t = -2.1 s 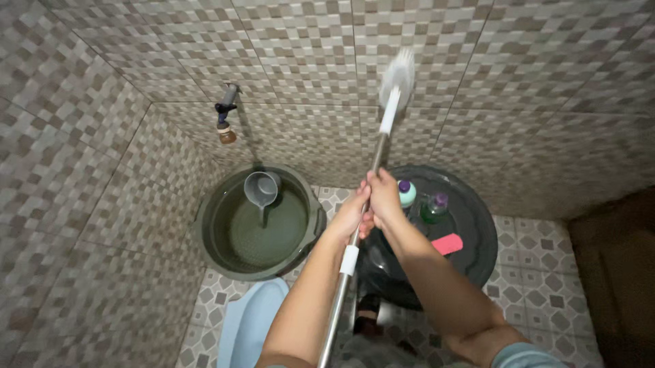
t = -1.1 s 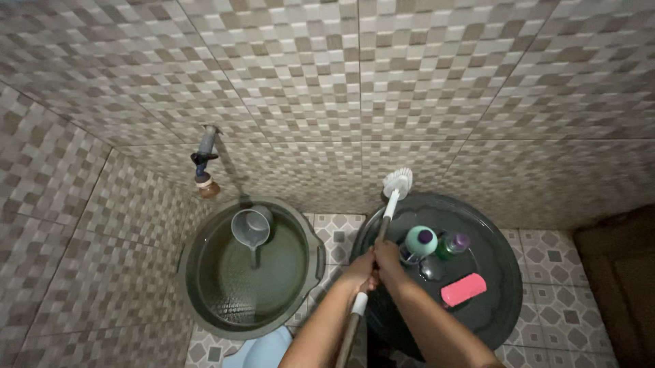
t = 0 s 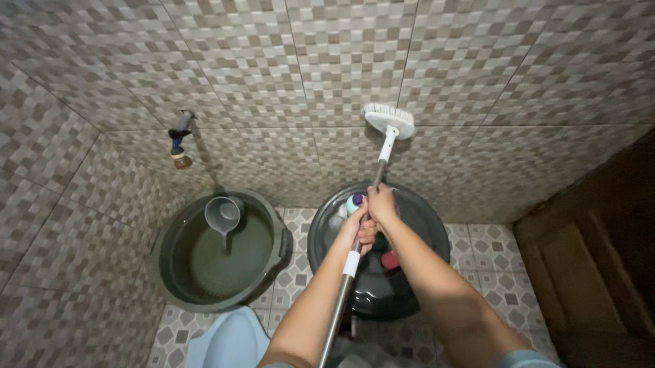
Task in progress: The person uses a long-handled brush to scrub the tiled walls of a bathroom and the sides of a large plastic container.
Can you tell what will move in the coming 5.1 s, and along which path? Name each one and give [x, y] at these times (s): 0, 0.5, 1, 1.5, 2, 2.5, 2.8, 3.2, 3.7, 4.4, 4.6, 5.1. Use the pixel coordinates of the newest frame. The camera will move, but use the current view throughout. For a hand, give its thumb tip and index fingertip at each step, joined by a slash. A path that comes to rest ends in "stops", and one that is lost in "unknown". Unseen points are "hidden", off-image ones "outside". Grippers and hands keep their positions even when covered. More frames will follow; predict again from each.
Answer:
long-handled white scrub brush: [368, 210] [392, 212] [382, 222] [392, 215] [403, 223] [408, 239] [406, 238] [409, 219] [409, 228] [408, 234] [405, 234] [367, 211]
left hand: [364, 199]/[369, 209] [393, 199]/[395, 205] [384, 223]/[389, 233] [398, 220]/[403, 232] [409, 232]/[416, 243] [411, 237]/[415, 248] [411, 237]/[416, 248] [414, 226]/[420, 238] [413, 235]/[420, 246] [411, 232]/[415, 241] [404, 230]/[409, 239] [365, 208]/[373, 223]
right hand: [371, 183]/[371, 188] [391, 184]/[387, 192] [375, 200]/[376, 208] [385, 186]/[383, 196] [392, 196]/[387, 200] [395, 214]/[394, 221] [395, 216]/[395, 223] [398, 188]/[397, 195] [400, 198]/[397, 205] [397, 211]/[397, 217] [395, 205]/[394, 213] [371, 185]/[360, 193]

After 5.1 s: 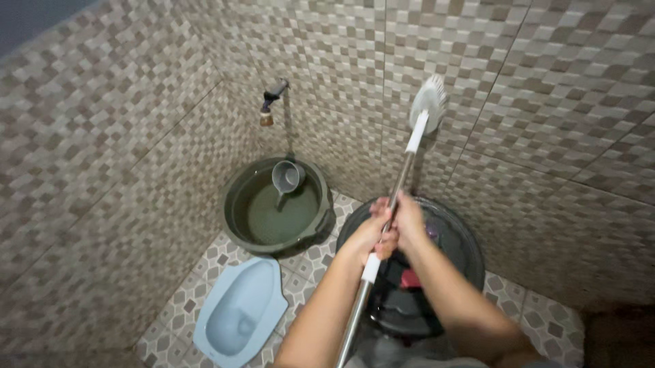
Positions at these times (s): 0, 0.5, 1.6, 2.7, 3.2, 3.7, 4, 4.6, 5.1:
long-handled white scrub brush: [390, 215] [365, 228] [394, 199] [418, 191] [402, 217] [400, 180] [390, 221] [379, 167] [370, 217]
left hand: [389, 211]/[391, 227] [366, 225]/[364, 234] [393, 195]/[393, 210] [415, 185]/[419, 205] [403, 209]/[403, 226] [399, 167]/[406, 189] [390, 212]/[393, 228] [379, 160]/[384, 178] [369, 209]/[374, 227]
right hand: [402, 192]/[389, 196] [369, 221]/[362, 225] [402, 182]/[394, 190] [426, 165]/[419, 175] [410, 195]/[403, 202] [410, 141]/[404, 151] [397, 196]/[392, 206] [388, 133]/[383, 143] [378, 194]/[374, 203]

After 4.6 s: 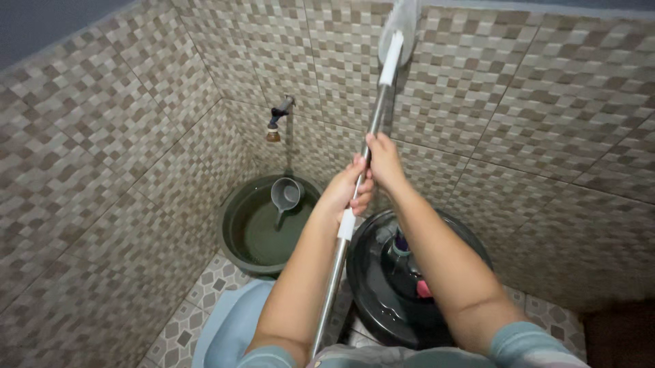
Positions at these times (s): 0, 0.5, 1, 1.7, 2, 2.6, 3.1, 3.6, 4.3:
long-handled white scrub brush: [363, 169] [358, 223] [394, 207] [431, 262] [460, 286] [535, 244] [510, 299] [612, 255] [561, 334]
left hand: [362, 159]/[368, 176] [356, 214]/[362, 230] [392, 197]/[394, 217] [434, 255]/[434, 269] [458, 279]/[464, 299] [536, 245]/[547, 270] [510, 293]/[514, 312] [619, 259]/[624, 287] [582, 338]/[583, 357]
right hand: [371, 138]/[367, 148] [365, 201]/[362, 210] [408, 180]/[402, 188] [441, 235]/[430, 238] [469, 266]/[459, 271] [543, 212]/[526, 201] [518, 274]/[509, 280] [633, 219]/[612, 204] [565, 298]/[549, 302]

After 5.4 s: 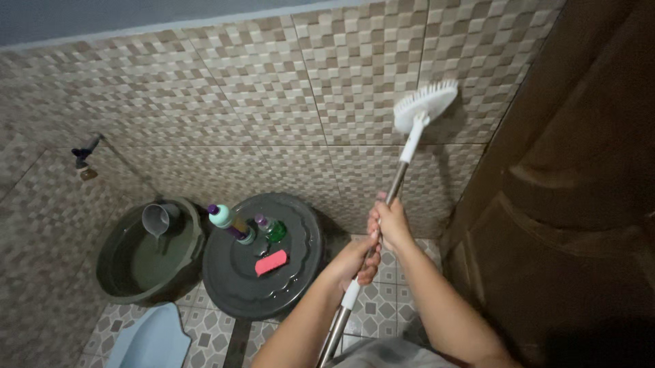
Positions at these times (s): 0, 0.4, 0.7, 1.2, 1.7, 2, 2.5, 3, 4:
long-handled white scrub brush: [378, 230] [393, 244] [428, 181] [412, 253] [395, 206] [369, 209] [343, 245] [202, 208] [204, 230]
left hand: [373, 232]/[378, 250] [391, 236]/[393, 254] [420, 180]/[426, 201] [413, 249]/[410, 266] [391, 213]/[392, 230] [366, 219]/[371, 231] [341, 256]/[348, 265] [193, 231]/[211, 229] [195, 234]/[205, 241]
right hand: [376, 203]/[379, 194] [396, 208]/[399, 213] [433, 136]/[440, 132] [414, 221]/[418, 233] [399, 159]/[399, 164] [371, 164]/[371, 158] [343, 211]/[345, 217] [197, 171]/[201, 172] [203, 205]/[205, 208]

